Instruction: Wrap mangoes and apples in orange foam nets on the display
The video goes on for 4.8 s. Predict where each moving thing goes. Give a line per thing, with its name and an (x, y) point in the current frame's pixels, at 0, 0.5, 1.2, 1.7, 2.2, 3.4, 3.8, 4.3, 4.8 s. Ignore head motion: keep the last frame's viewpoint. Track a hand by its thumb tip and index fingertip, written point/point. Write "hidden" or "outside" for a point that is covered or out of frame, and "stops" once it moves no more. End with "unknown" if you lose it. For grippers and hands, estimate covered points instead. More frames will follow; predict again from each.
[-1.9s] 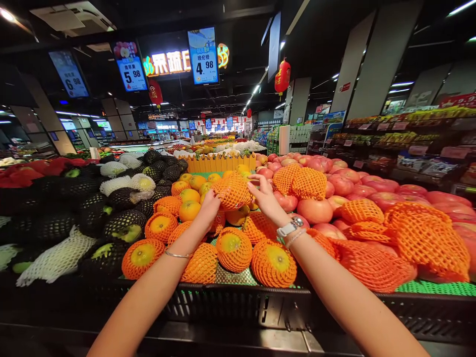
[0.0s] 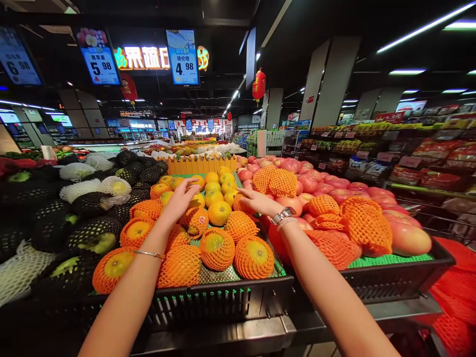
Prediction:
orange fruit wrapped in foam net: (244, 202) (254, 199) stops
orange foam net: (283, 183) (278, 180) (222, 190) (226, 199) (218, 197) (189, 186) (194, 190) (204, 195) (204, 190)
yellow-orange round fruit: (219, 213) (219, 213) (219, 213) (219, 213) (219, 213) (216, 213) (217, 210) (233, 177) (222, 184)
left hand: (200, 185)/(199, 181) (198, 186)/(200, 186) (211, 191)/(205, 189) (215, 196)/(211, 198) (218, 205)/(219, 190) (200, 189)/(196, 181) (204, 194)/(199, 182) (211, 199)/(211, 192) (213, 198)/(211, 183)
right hand: (240, 200)/(233, 191) (284, 185)/(277, 180) (235, 199)/(225, 202) unknown

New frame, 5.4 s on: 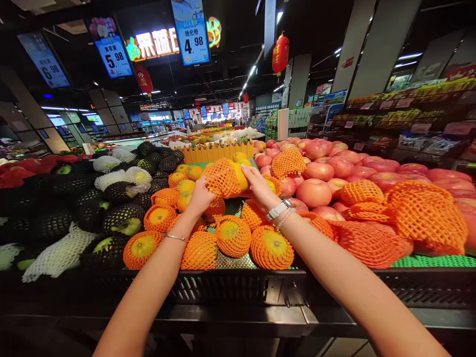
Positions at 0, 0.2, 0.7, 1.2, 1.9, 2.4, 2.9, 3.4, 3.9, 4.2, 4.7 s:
orange foam net: (221, 178) (225, 183) (221, 180) (215, 178) (218, 180) (226, 187) (240, 172) (229, 174) (226, 173) (225, 176) (221, 176)
yellow-orange round fruit: (237, 178) (235, 182) (232, 178) (218, 179) (219, 180) (226, 187) (238, 173) (228, 174) (225, 172) (225, 174) (221, 174)
left hand: (225, 189)/(225, 179) (237, 196)/(236, 178) (235, 193)/(232, 179) (222, 176)/(216, 167) (218, 171)/(221, 169) (234, 196)/(231, 180) (201, 165)/(203, 164) (213, 169)/(231, 170) (209, 173)/(229, 174) (210, 173)/(230, 177) (202, 170)/(222, 174)
right hand: (240, 165)/(240, 170) (238, 170)/(235, 172) (240, 165)/(238, 161) (222, 186)/(234, 180) (234, 174)/(239, 176) (226, 176)/(234, 173) (248, 159)/(244, 163) (248, 158)/(241, 163) (238, 164)/(242, 176) (236, 177)/(239, 183) (232, 180)/(239, 181)

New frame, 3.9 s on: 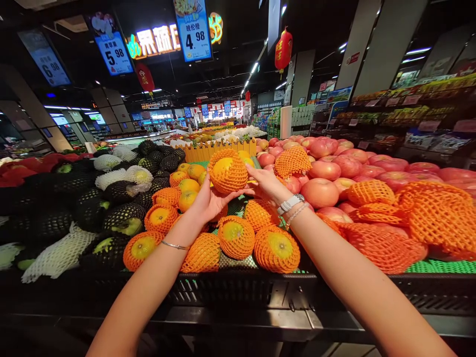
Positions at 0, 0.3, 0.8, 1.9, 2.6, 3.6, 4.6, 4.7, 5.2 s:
orange foam net: (228, 173) (227, 175) (224, 175) (232, 182) (227, 186) (238, 187) (232, 193) (234, 197) (237, 198)
yellow-orange round fruit: (228, 172) (227, 173) (224, 173) (233, 182) (227, 186) (238, 187) (233, 192) (235, 196) (239, 197)
left hand: (210, 173)/(231, 173) (211, 172)/(232, 176) (204, 169)/(224, 173) (214, 169)/(224, 168) (211, 167)/(211, 177) (237, 183)/(240, 175) (225, 214)/(223, 198) (221, 215)/(220, 204) (227, 213)/(220, 205)
right hand: (241, 163)/(245, 175) (239, 176)/(242, 183) (235, 180)/(242, 181) (230, 173)/(235, 169) (228, 180)/(228, 168) (244, 160)/(250, 165) (234, 203)/(228, 180) (236, 205)/(230, 183) (285, 155)/(276, 150)

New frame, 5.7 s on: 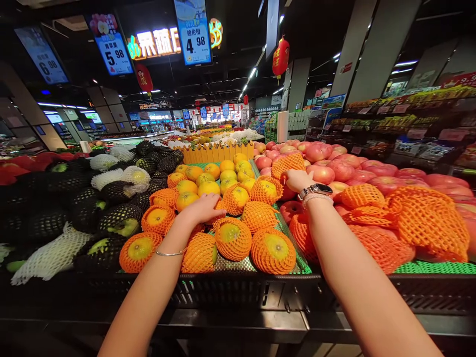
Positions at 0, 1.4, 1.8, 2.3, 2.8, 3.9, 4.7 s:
orange foam net: (287, 168) (228, 183) (164, 158) (145, 161) hidden (213, 181) (234, 169)
yellow-orange round fruit: (187, 200) (187, 200) (187, 200) (202, 183) (219, 163) (228, 176) (237, 172)
left hand: (226, 212)/(220, 207) (218, 183)/(219, 171) (171, 163)/(169, 152) (159, 175)/(136, 160) unknown
right hand: (283, 180)/(280, 179) (241, 188)/(231, 163) (217, 183)/(215, 181) (185, 212)/(179, 200) (215, 158)/(225, 151) (229, 169)/(229, 165) (247, 157)/(233, 161)

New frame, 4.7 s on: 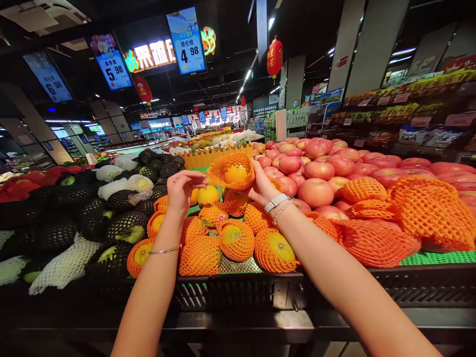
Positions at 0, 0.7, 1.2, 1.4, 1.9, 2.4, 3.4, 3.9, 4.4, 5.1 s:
orange foam net: (232, 172) (230, 184) (228, 182) (230, 171) (228, 166) (224, 170) (217, 166) (211, 166) (210, 165) (223, 180)
yellow-orange round fruit: (236, 175) (231, 184) (229, 182) (230, 176) (227, 177) (225, 176) (215, 173) (210, 169) (209, 168) (223, 183)
left hand: (198, 176)/(204, 175) (218, 176)/(214, 181) (221, 186)/(222, 179) (218, 188)/(216, 167) (233, 188)/(215, 165) (229, 178)/(225, 177) (206, 175)/(216, 174) (199, 172)/(219, 169) (203, 174)/(216, 173) (217, 180)/(220, 174)

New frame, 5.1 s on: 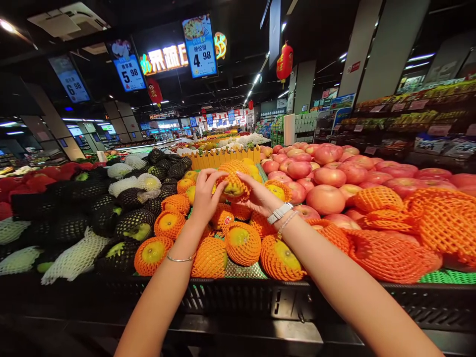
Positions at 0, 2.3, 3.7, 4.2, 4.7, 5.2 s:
orange foam net: (380, 198) (379, 198) (236, 190) (233, 195) (221, 183) (226, 191)
left hand: (226, 182)/(229, 176) (205, 192)/(201, 195) (232, 186)/(232, 187) (226, 179)/(230, 179) (214, 170)/(213, 174) (213, 170)/(219, 170)
right hand: (235, 174)/(232, 174) (364, 180)/(384, 186) (243, 175)/(240, 170) (239, 171)/(231, 182) (250, 175)/(242, 181) unknown

